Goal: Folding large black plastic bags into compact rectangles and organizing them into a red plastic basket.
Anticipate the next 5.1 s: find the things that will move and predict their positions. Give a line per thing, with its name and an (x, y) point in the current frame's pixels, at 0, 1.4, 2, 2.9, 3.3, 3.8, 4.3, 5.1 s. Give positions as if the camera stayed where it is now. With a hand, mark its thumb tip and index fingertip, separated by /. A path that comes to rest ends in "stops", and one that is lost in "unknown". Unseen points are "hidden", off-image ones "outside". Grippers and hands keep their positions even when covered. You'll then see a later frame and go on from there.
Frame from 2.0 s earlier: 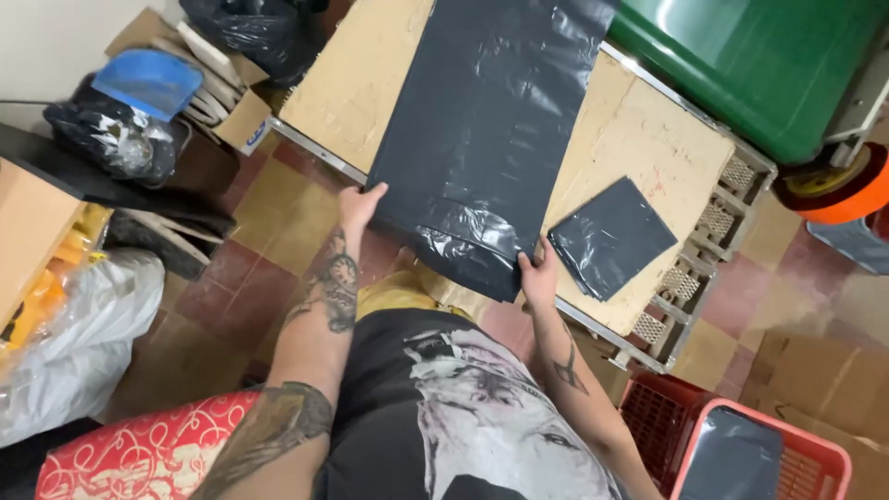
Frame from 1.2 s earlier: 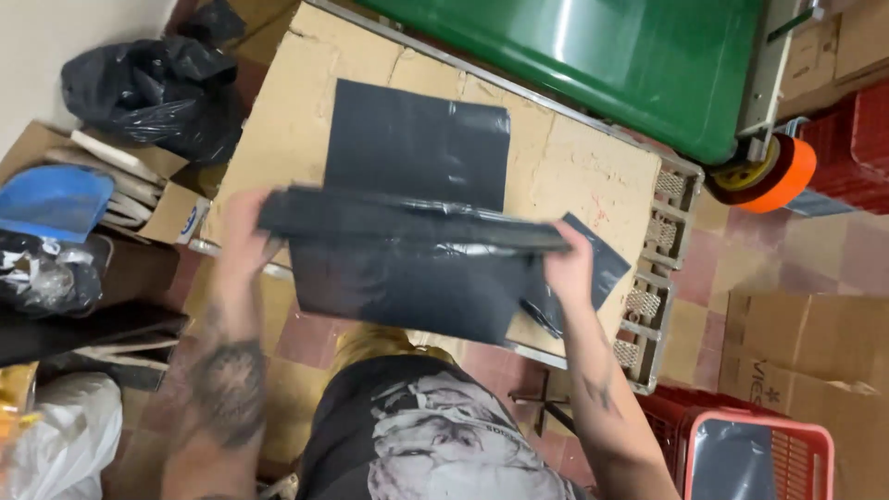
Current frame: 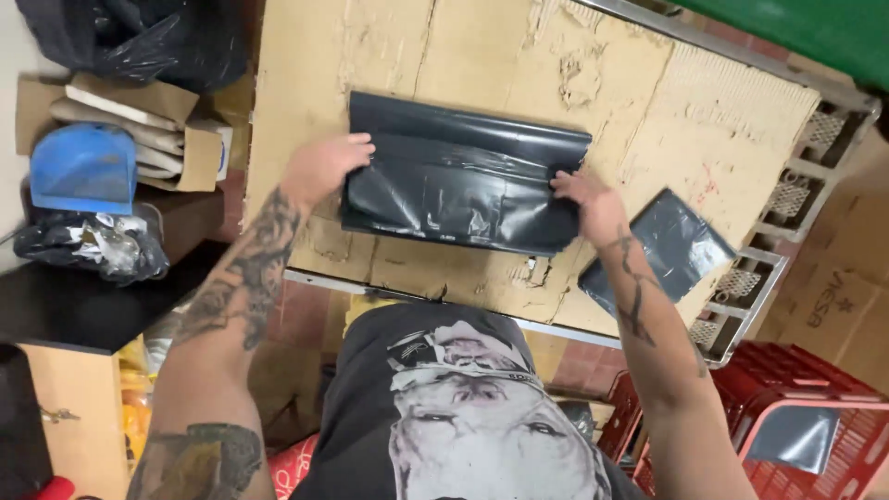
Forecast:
black plastic bag: (463, 174) (473, 183) (485, 185) (623, 256) (628, 262) (432, 213) (418, 215) (582, 312)
left hand: (355, 155)/(375, 160) (498, 272)/(499, 249) (428, 214)/(415, 174) (586, 275)/(581, 258) (557, 271)/(560, 251) (353, 203)/(348, 186) (404, 237)/(357, 209) (526, 295)/(531, 274)
right hand: (570, 193)/(552, 195) (596, 151)/(591, 134) (511, 175)/(516, 148) (666, 229)/(669, 206) (694, 277)/(724, 269) (482, 191)/(487, 154) (427, 209)/(421, 153) (651, 369)/(669, 352)

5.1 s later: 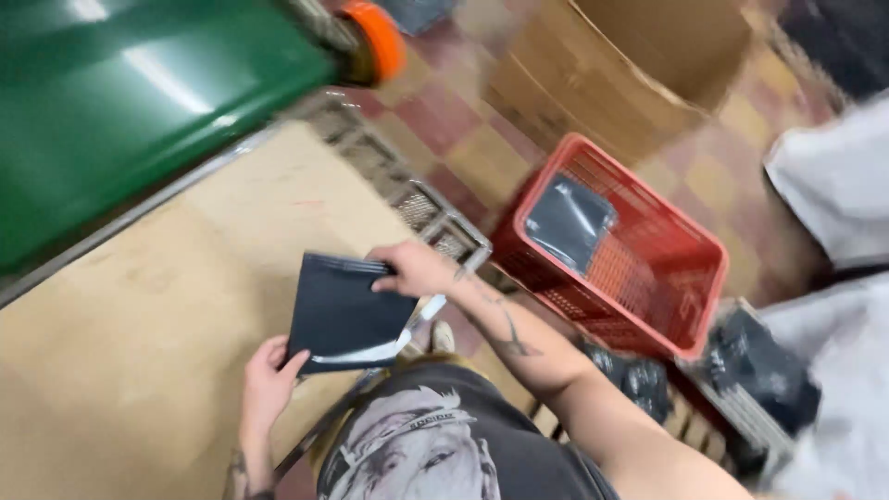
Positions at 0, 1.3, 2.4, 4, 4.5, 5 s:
black plastic bag: (350, 314) (558, 207) stops
left hand: (305, 353)/(295, 340) (436, 285)/(428, 285) (222, 434)/(163, 424) unknown
right hand: (374, 289)/(368, 270) (543, 163)/(544, 154) (369, 314)/(361, 266) unknown

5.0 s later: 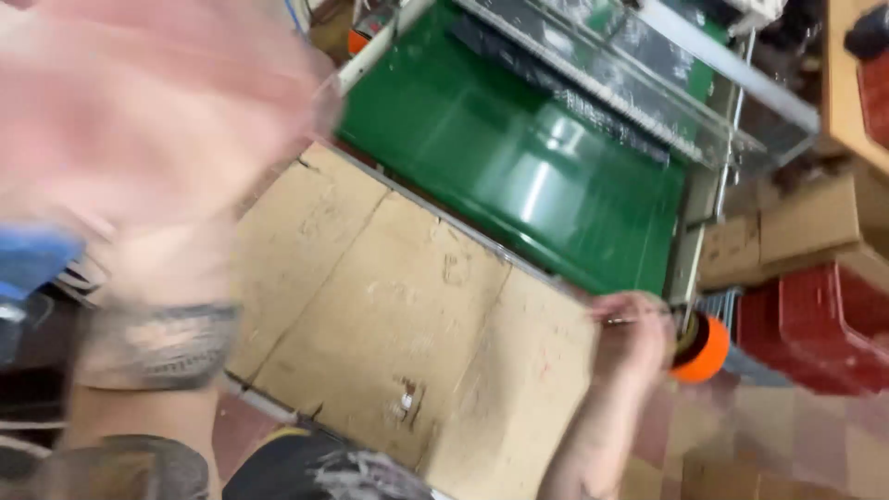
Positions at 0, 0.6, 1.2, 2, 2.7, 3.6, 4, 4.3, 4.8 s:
black plastic bag: (625, 125) (625, 125) (631, 322) (551, 434) (525, 358) (512, 380) (509, 388) (538, 400) (538, 406)
right hand: (638, 315)/(626, 309) (550, 272)/(529, 275) (651, 399)/(638, 393) (611, 434)/(615, 443) (577, 360)/(588, 352) (538, 393)/(567, 376) (467, 349)/(501, 340) (544, 391)/(543, 385) (506, 387)/(516, 359)

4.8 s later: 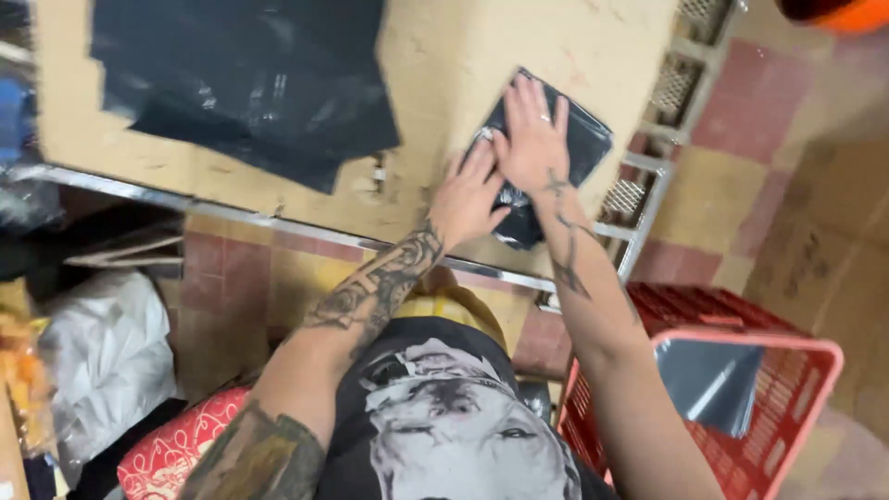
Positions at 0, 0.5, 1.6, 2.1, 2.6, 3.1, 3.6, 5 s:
black plastic bag: (250, 76) (212, 41) (228, 114) (85, 374) (236, 72) (226, 34) (195, 47) (237, 52)
left hand: (507, 209)/(503, 170) (257, 165)/(243, 91) (217, 245)/(159, 228) outside (157, 45)/(93, 28) outside (113, 47)/(138, 42) (295, 175)/(288, 144)
right hand: (493, 139)/(503, 93) (374, 160)/(389, 146) (374, 234)/(386, 194) (434, 350)/(412, 290) (366, 4)/(393, 3) outside (346, 72)/(323, 60) (364, 26)/(360, 13)

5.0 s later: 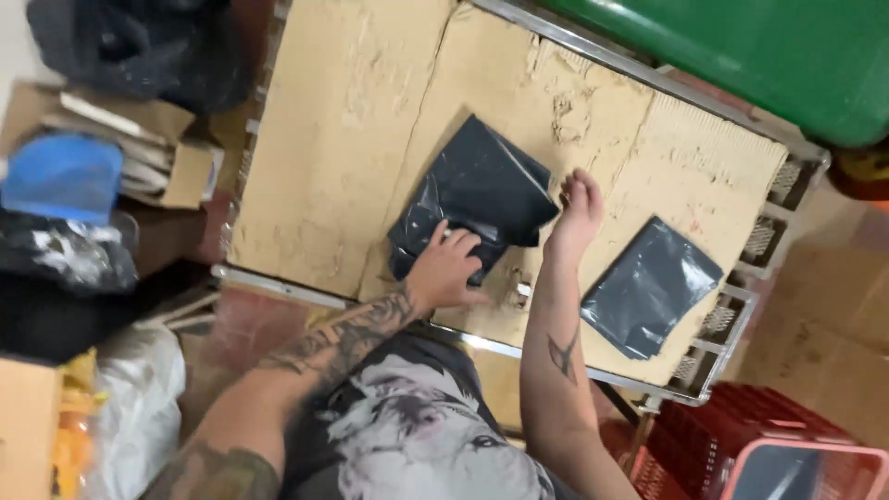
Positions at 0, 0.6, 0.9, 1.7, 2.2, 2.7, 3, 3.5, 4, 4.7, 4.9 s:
black plastic bag: (469, 197) (469, 195) (519, 216) (655, 297) (562, 286) (461, 258) (447, 253) (467, 273) outside (786, 499) (813, 496)
left hand: (484, 294)/(477, 265) (445, 230)/(434, 198) (462, 216)/(452, 196) (605, 320)/(592, 298) (491, 262)/(490, 249) (452, 245)/(444, 214) (447, 256)/(427, 220) (457, 256)/(440, 209) outside/(790, 488) (560, 373)/(543, 354) (426, 379)/(408, 373)
right hand: (565, 184)/(560, 171) (505, 155)/(521, 109) (563, 209)/(574, 182) (677, 270)/(697, 242) (630, 283)/(633, 252) (470, 258)/(452, 222) (471, 252)/(478, 201) (511, 272)/(523, 240) outside (802, 485)/(824, 480) (850, 499)/outside

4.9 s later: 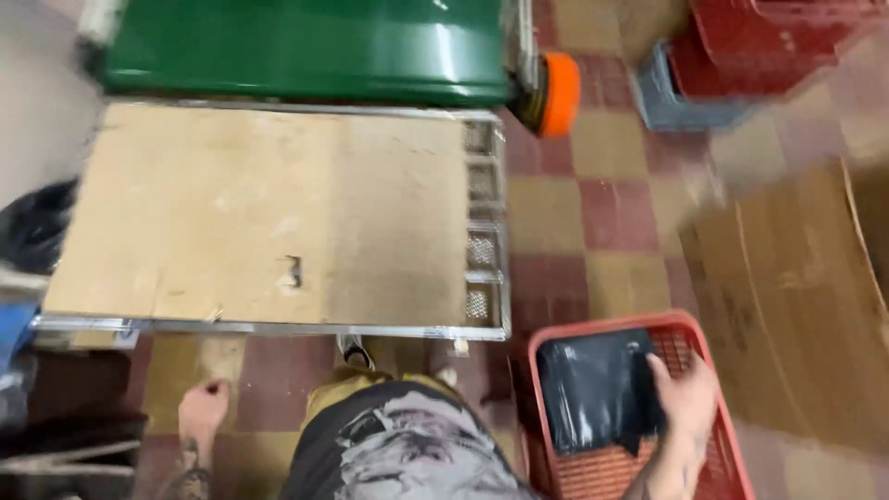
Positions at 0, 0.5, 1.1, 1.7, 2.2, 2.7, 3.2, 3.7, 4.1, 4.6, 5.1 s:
flat cardboard sheet: (264, 215) (264, 215) (276, 223) (279, 218) (301, 229) (291, 223) stops
left hand: (229, 381)/(223, 387) (152, 328)/(160, 327) (186, 282)/(151, 239) (172, 285)/(123, 245) (179, 286)/(126, 244) (171, 285)/(122, 244) (180, 284)/(128, 243) (180, 285)/(129, 245) (169, 280)/(126, 244) (197, 162)/(205, 167) (215, 111)/(231, 104)
right hand: (648, 356)/(674, 359) (393, 276)/(417, 259) (389, 281)/(422, 256) (391, 283)/(433, 236) (398, 277)/(440, 237) (388, 279)/(424, 236) (391, 276)/(431, 236) (385, 274)/(415, 244) (403, 279)/(440, 239) (342, 138)/(347, 146) (385, 95)/(372, 108)

